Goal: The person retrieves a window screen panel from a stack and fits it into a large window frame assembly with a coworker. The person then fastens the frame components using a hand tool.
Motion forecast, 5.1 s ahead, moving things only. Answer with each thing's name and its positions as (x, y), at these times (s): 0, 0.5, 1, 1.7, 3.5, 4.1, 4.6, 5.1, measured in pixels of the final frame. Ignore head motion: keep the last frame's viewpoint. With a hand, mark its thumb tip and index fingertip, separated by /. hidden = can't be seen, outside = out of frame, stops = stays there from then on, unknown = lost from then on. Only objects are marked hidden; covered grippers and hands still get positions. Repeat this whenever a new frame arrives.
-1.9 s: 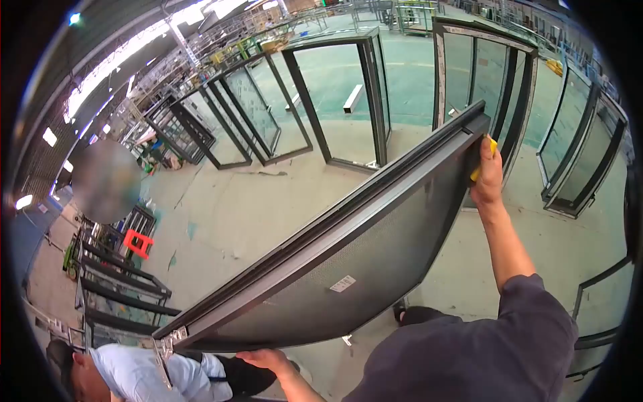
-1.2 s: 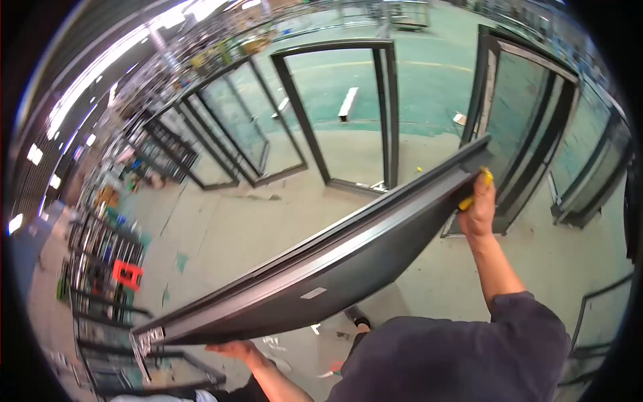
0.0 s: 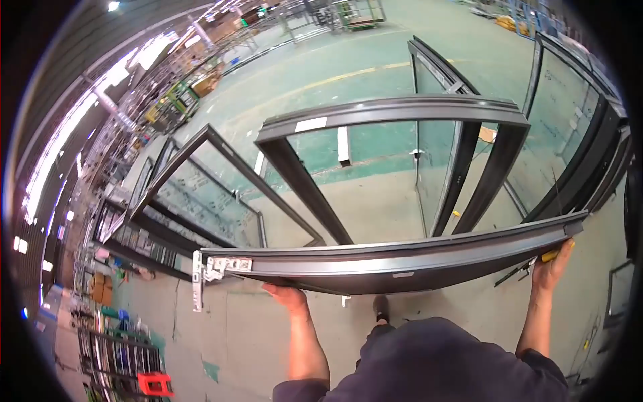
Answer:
dark-framed mesh screen panel: (397, 271) (389, 255) (389, 254) (416, 279) hidden (480, 341) (478, 322) (472, 316)
yellow-handled screwdriver: (550, 255) (525, 240) (524, 237) (562, 358) hidden outside outside outside
left hand: (261, 287)/(261, 265) (269, 237)/(277, 221) (279, 230)/(288, 219) (313, 229)/(339, 224) unknown
right hand: (570, 245)/(563, 228) (547, 228)/(539, 211) (545, 224)/(540, 208) (585, 359)/(592, 339) unknown

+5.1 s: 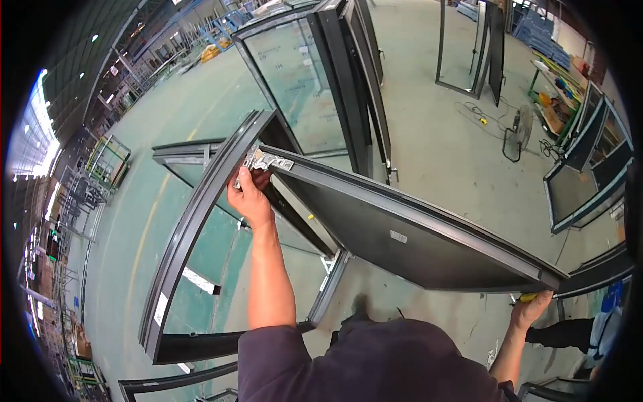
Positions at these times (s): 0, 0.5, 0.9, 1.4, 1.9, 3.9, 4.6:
dark-framed mesh screen panel: (402, 236) (401, 245) (409, 225) (423, 199) (432, 196) (380, 182) (380, 182)
yellow-handled screwdriver: (528, 297) (530, 301) (534, 284) (537, 258) (586, 258) hidden hidden
left hand: (243, 169)/(244, 161) (231, 186)/(232, 178) (248, 158)/(251, 155) (268, 129)/(270, 129) (283, 138)/(279, 133) unknown
right hand: (547, 295)/(546, 274) (551, 301)/(547, 276) (553, 276)/(551, 257) (555, 242)/(546, 239) (581, 232)/(589, 215) unknown

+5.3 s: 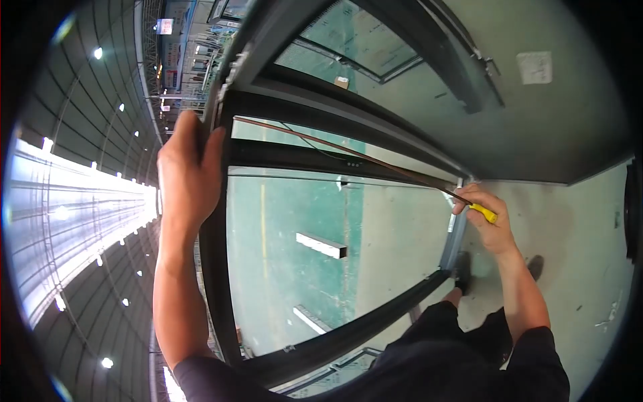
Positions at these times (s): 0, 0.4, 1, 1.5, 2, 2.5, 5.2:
yellow-handled screwdriver: (478, 209) (431, 170) (420, 161) (419, 160) (397, 156) (393, 160) hidden
right hand: (468, 215)/(460, 198) (422, 173)/(415, 159) (412, 166)/(404, 153) (412, 165)/(405, 151) (393, 153)/(393, 148) (389, 148)/(390, 153) unknown

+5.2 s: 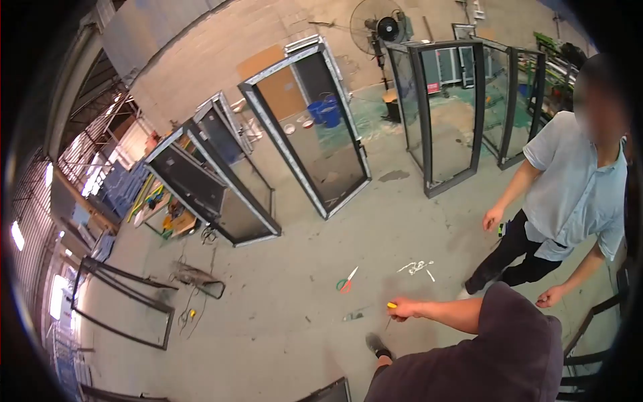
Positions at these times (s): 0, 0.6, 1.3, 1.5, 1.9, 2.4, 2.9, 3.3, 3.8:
yellow-handled screwdriver: hidden (409, 254) (396, 193) (389, 184) (385, 172) (402, 181) (426, 201) (426, 205) (413, 198)
mesh screen panel with protective tape: (306, 136) (306, 136) (307, 115) (308, 112) (304, 114) (321, 117) (325, 123) (319, 126) (276, 165)

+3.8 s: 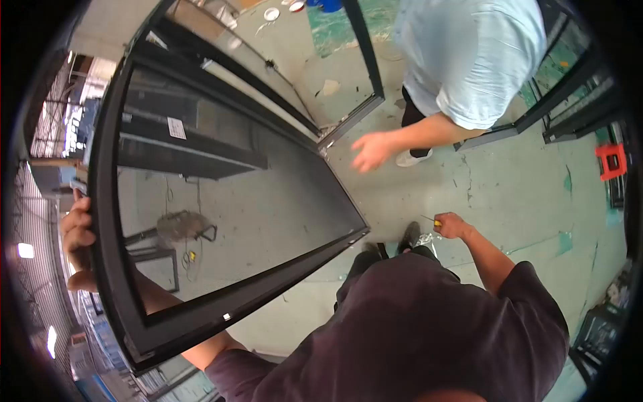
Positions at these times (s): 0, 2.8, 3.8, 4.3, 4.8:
yellow-handled screwdriver: (436, 222) hidden hidden hidden (315, 125)
mesh screen panel with protective tape: (221, 201) hidden hidden hidden (239, 197)

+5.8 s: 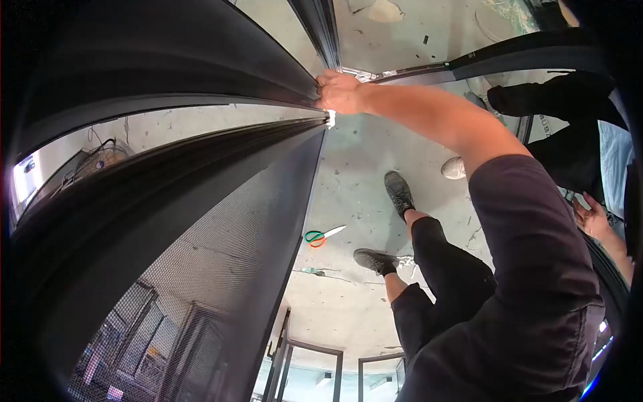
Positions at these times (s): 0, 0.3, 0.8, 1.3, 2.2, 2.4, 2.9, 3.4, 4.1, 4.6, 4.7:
yellow-handled screwdriver: (321, 92) (338, 93) (354, 88) (331, 90) (370, 96) (432, 148) (501, 289) (499, 292) (512, 281) (514, 300) (517, 295)
mesh screen panel with protective tape: (196, 281) (192, 277) (191, 279) (189, 279) (167, 290) (125, 360) hidden hidden hidden hidden hidden
left hand: outside outside outside/(184, 398) outside/(185, 393) (196, 399)/(190, 381) outside/(203, 382) outside outside unknown
right hand: (330, 105)/(330, 103) (350, 97)/(348, 91) (342, 91)/(350, 87) (344, 109)/(341, 104) (372, 119)/(363, 102) (431, 168)/(422, 150) (488, 296)/(493, 287) (496, 301)/(498, 291) (505, 287)/(509, 278) (510, 303)/(510, 299) (514, 297)/(515, 292)

